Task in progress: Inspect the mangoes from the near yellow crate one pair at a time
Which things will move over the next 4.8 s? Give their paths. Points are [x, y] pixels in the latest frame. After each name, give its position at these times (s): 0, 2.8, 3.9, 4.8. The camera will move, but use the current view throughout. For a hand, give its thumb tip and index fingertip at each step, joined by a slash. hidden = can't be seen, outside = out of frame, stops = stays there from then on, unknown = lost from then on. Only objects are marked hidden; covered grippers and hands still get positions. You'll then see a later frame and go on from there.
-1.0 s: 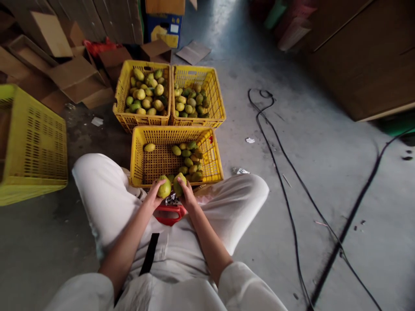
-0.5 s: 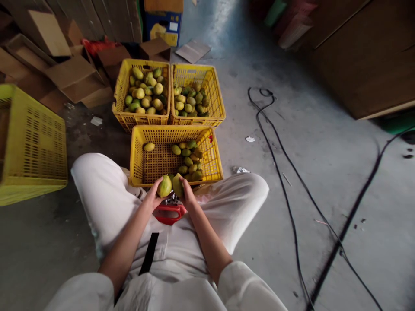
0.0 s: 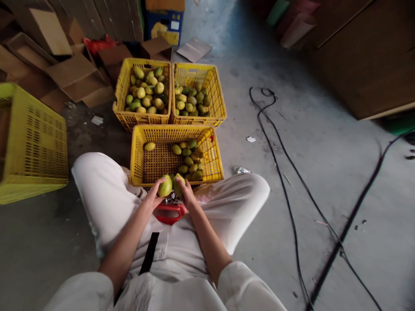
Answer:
left hand: [165, 177]/[163, 174] [163, 177]/[164, 180] [173, 182]/[169, 182] [166, 176]/[165, 179]

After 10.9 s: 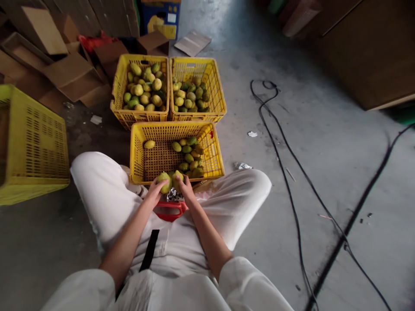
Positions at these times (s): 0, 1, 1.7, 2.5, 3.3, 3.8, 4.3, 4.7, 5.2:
right hand: [175, 174]/[178, 175] [170, 179]/[175, 177] [177, 174]/[174, 178] [169, 180]/[179, 178] [172, 177]/[176, 178] [180, 174]/[177, 179] [172, 177]/[176, 178] stops

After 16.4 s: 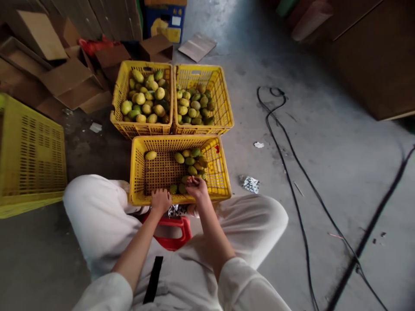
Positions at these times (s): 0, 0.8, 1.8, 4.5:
yellow mango: [150, 155] [150, 155] [150, 155] [167, 182]
pale yellow-green mango: [186, 153] hidden hidden [183, 191]
left hand: [168, 193]/[168, 195] [167, 201]/[169, 200] [168, 204]/[169, 203] [166, 177]/[165, 174]
right hand: [193, 174]/[196, 173] [187, 156]/[186, 154] [178, 160]/[176, 158] [183, 193]/[169, 176]

